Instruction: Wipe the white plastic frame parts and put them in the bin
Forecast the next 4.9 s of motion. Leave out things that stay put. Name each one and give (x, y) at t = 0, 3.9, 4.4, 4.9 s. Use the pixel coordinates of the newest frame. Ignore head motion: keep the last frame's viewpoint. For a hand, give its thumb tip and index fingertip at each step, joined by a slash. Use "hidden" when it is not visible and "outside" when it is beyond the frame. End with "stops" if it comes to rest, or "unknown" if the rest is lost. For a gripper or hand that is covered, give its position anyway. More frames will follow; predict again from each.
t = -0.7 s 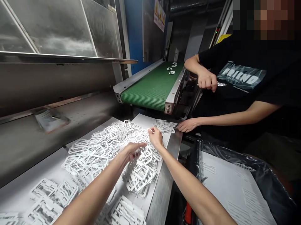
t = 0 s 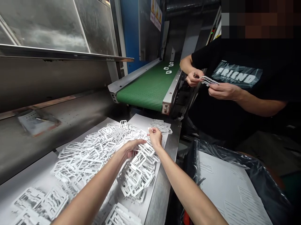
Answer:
right hand: (149, 128)/(151, 128) (244, 79)/(231, 98) unknown

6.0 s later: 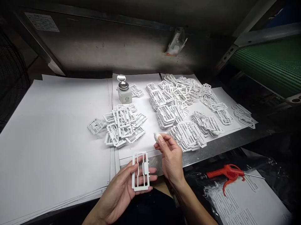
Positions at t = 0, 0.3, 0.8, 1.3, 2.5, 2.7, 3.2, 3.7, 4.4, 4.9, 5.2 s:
small white wiping cloth: (157, 137) (158, 144) (163, 154) (162, 156) (159, 155) (156, 144) (157, 136) (154, 151) (156, 173) (154, 167) (154, 176)
white plastic frame part: (141, 171) (140, 167) (141, 161) (141, 159) (142, 159) (148, 170) (139, 172) (138, 170) (136, 162) (135, 160) (135, 159)
left hand: (139, 164)/(145, 157) (134, 155)/(145, 153) (136, 152)/(145, 149) (136, 151)/(145, 148) (137, 151)/(147, 148) (148, 156)/(154, 154) (134, 151)/(152, 156) (134, 150)/(147, 155) (131, 145)/(145, 149) (129, 145)/(144, 147) (129, 144)/(144, 145)
right hand: (160, 138)/(159, 136) (161, 145)/(160, 144) (165, 155)/(163, 154) (164, 157)/(163, 157) (161, 156)/(159, 155) (160, 146)/(157, 144) (160, 138)/(159, 136) (152, 151)/(149, 151) (155, 173)/(152, 175) (155, 171)/(151, 170) (155, 178)/(151, 178)

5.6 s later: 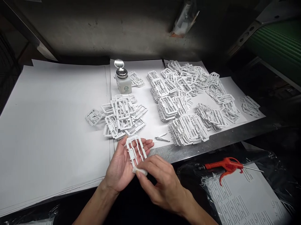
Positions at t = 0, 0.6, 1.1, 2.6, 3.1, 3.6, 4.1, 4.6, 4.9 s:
small white wiping cloth: (140, 171) (142, 160) (145, 156) (152, 152) (174, 163) (264, 204) (280, 223) (223, 194) (218, 206)
white plastic frame part: (136, 151) (124, 156) (122, 111) hidden hidden hidden hidden hidden hidden
white plastic frame part: hidden hidden hidden (145, 145) (168, 155) (249, 185) (264, 204) (209, 181) (185, 180)
white plastic frame part: hidden hidden hidden (113, 110) (127, 95) (162, 129) (187, 152) (192, 178) (180, 181)
left hand: (130, 138)/(146, 139) (119, 139)/(134, 140) (129, 107)/(118, 106) (129, 111)/(125, 116) (137, 99)/(128, 97) unknown
right hand: (143, 174)/(139, 173) (144, 162)/(140, 161) (148, 156)/(145, 156) (154, 153)/(151, 152) (178, 163)/(172, 161) (270, 208)/(264, 200) outside/(281, 221) (226, 196)/(221, 191) (220, 207)/(214, 201)

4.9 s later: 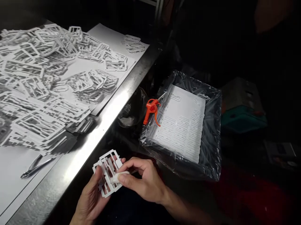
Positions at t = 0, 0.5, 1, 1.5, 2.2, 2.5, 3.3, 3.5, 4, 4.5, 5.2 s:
small white wiping cloth: (120, 177) (130, 204) (122, 211) (108, 179) (84, 196) (95, 187) (86, 194) (94, 188) (89, 193) (93, 185) (108, 196)
white plastic frame part: (112, 168) (117, 189) (109, 199) (97, 209) (94, 210) (95, 209) (91, 214) (94, 210) (95, 210) (98, 205) (98, 194)
white plastic frame part: (103, 179) (110, 198) (100, 207) (86, 224) (83, 224) (83, 223) (75, 223) (79, 221) (79, 220) (81, 222) (84, 210)
left hand: (102, 165)/(113, 157) (104, 186)/(115, 177) (98, 198)/(106, 185) (83, 204)/(98, 191) (84, 204)/(95, 193) (86, 202)/(96, 191) (85, 202)/(99, 193) (88, 202)/(101, 192) (89, 202)/(101, 192) (85, 199)/(100, 184) (88, 191)/(97, 180)
right hand: (119, 177)/(117, 174) (131, 205)/(127, 199) (124, 210)/(121, 205) (109, 179)/(107, 177) (85, 195)/(81, 196) (94, 188)/(91, 192) (88, 193)/(85, 191) (90, 192)/(87, 194) (89, 194)/(88, 196) (93, 184)/(91, 185) (105, 201)/(103, 202)

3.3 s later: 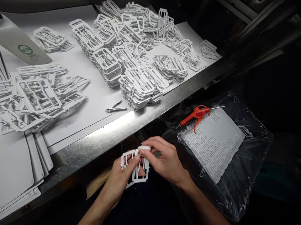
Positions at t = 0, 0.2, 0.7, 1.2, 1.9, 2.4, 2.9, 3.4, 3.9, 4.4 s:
small white wiping cloth: (144, 149) (151, 148) (144, 150) (149, 146) (156, 162) (158, 172) (155, 178) (153, 172) (152, 145) (154, 143)
white plastic frame part: (141, 166) (140, 165) (141, 166) (143, 164) (141, 156) (141, 155) (143, 155) (144, 156) (136, 161) (136, 159)
white plastic frame part: (128, 165) (128, 166) (128, 165) (128, 168) (128, 161) (128, 160) (129, 161) (132, 156) (130, 160) (130, 160)
left hand: (141, 154)/(146, 155) (140, 156)/(144, 155) (141, 157)/(144, 155) (138, 153)/(143, 149) (137, 148)/(140, 144) (135, 147)/(139, 144) (134, 146)/(140, 142) (141, 149)/(142, 143) (134, 155)/(144, 149) (135, 156)/(143, 147)
right hand: (147, 149)/(144, 146) (147, 149)/(144, 149) (145, 150)/(143, 152) (149, 145)/(147, 145) (152, 164)/(150, 164) (153, 162)/(155, 169) (149, 164)/(154, 175) (147, 171)/(150, 176) (151, 146)/(151, 142) (154, 144)/(152, 143)

